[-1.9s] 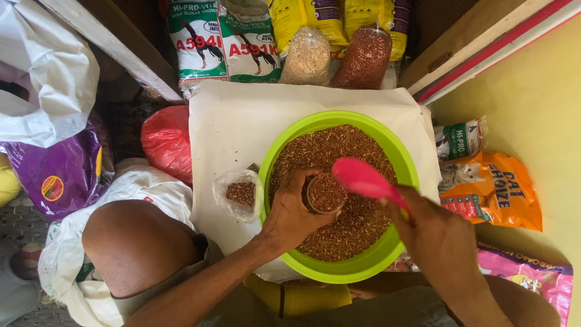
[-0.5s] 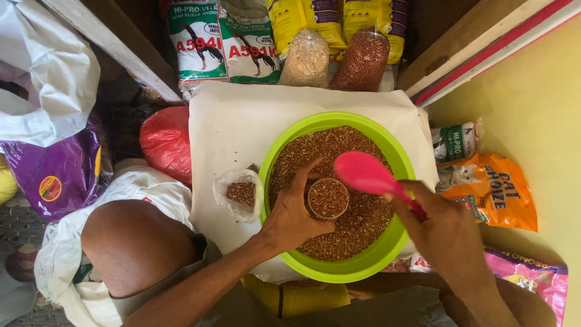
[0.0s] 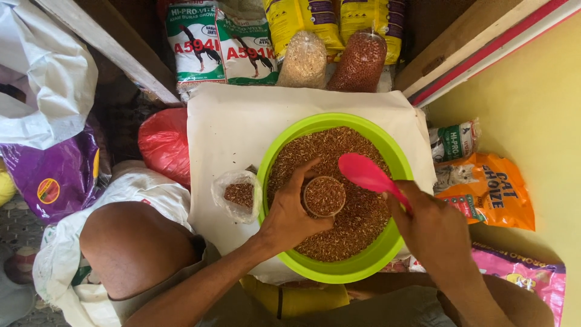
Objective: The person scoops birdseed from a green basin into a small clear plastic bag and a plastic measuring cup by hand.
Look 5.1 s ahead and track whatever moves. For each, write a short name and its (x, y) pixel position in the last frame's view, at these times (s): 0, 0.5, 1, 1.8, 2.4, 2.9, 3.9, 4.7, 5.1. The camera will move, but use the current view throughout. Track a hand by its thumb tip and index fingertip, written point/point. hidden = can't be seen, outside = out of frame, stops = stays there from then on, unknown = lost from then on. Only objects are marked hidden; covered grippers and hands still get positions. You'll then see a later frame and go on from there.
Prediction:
pink plastic spoon: (379, 180) (359, 203) (348, 201) stops
clear plastic measuring cup: (324, 197) (324, 198) (323, 195) (321, 197) (294, 199) (271, 203) (266, 203) stops
small clear plastic bag of birdseed: (237, 194) (237, 194) (237, 194) (237, 194) (237, 194) (235, 204) stops
left hand: (333, 224)/(318, 159) (339, 220)/(318, 163) (343, 220)/(314, 164) (340, 221)/(311, 163) (238, 189)/(221, 167) (232, 192)/(237, 187) stops
right hand: (387, 202)/(395, 189) (371, 211)/(369, 206) (335, 229)/(337, 171) (331, 219)/(332, 173) (294, 227)/(301, 173) (278, 229)/(268, 179) (273, 227)/(259, 181) stops

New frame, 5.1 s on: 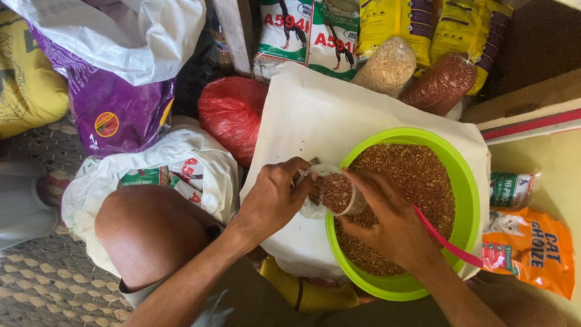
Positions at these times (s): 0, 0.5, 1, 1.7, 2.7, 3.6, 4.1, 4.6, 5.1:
clear plastic measuring cup: (342, 193) (342, 194) (341, 193) (341, 192) (341, 188) (384, 176) (405, 174) stops
left hand: (310, 176)/(312, 175) (309, 176)/(312, 172) (309, 176)/(312, 171) (310, 174)/(312, 172) (308, 173)/(311, 171) (311, 176)/(306, 168) (312, 183)/(309, 172) (297, 174)/(301, 163) (300, 168)/(309, 152)
right hand: (339, 219)/(344, 172) (339, 218)/(344, 173) (338, 217)/(343, 172) (338, 216)/(340, 168) (339, 209)/(326, 178) (377, 201)/(397, 157) (334, 195)/(332, 158) (341, 177)/(343, 168) (311, 182)/(310, 175)

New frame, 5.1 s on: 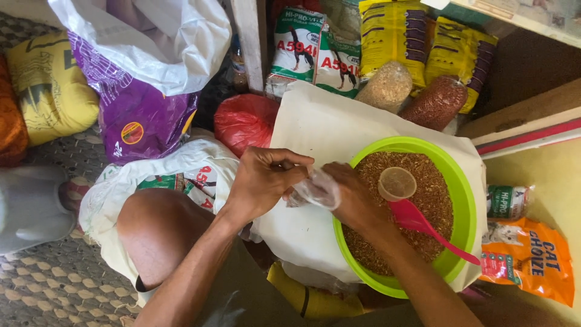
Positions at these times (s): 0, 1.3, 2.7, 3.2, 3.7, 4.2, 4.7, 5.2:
small clear plastic bag of birdseed: (313, 190) (428, 202) (383, 184) (414, 206) (376, 218) (377, 196) (374, 190) (374, 201)
left hand: (305, 171)/(313, 158) (415, 193)/(416, 214) (376, 145)/(393, 167) (393, 183)/(395, 205) (398, 197)/(394, 212) (380, 183)/(377, 189) (381, 191)/(381, 189) (380, 183)/(379, 192)
right hand: (314, 188)/(313, 182) (494, 133)/(462, 150) (363, 216)/(386, 182) (339, 255)/(346, 220) (411, 187)/(402, 194) (425, 170)/(406, 187) (395, 216)/(380, 180) (386, 198)/(387, 194)

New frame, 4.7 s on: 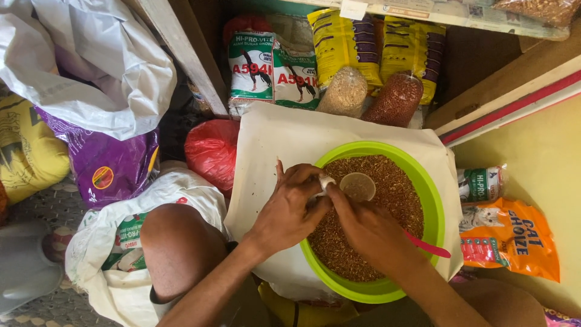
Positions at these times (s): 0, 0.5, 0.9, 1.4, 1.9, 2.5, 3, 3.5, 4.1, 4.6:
pink plastic spoon: (407, 236) (407, 236) (407, 236) (407, 236) (407, 236) (407, 236) (407, 236) (384, 219) (423, 184) (373, 186)
clear plastic measuring cup: (357, 189) (357, 189) (357, 189) (357, 189) (357, 189) (357, 189) (357, 189) (349, 184) (340, 162) (338, 154)
small clear plastic bag of birdseed: (317, 200) (317, 211) (310, 209) (314, 211) (323, 202) outside outside outside hidden hidden
left hand: (326, 199)/(327, 196) (324, 192)/(327, 200) (316, 189)/(323, 195) (319, 192)/(330, 186) (322, 189)/(329, 180) (339, 188)/(329, 158) (348, 200)/(339, 168) (359, 208)/(344, 172) (352, 185)/(341, 151) (350, 175)/(335, 140)
right hand: (352, 219)/(329, 187) (338, 204)/(338, 199) (324, 195)/(323, 187) (332, 191)/(327, 187) (304, 217)/(319, 186) outside (461, 14)/outside (385, 230)/(387, 220) (424, 214)/(421, 205) (385, 212)/(377, 209)

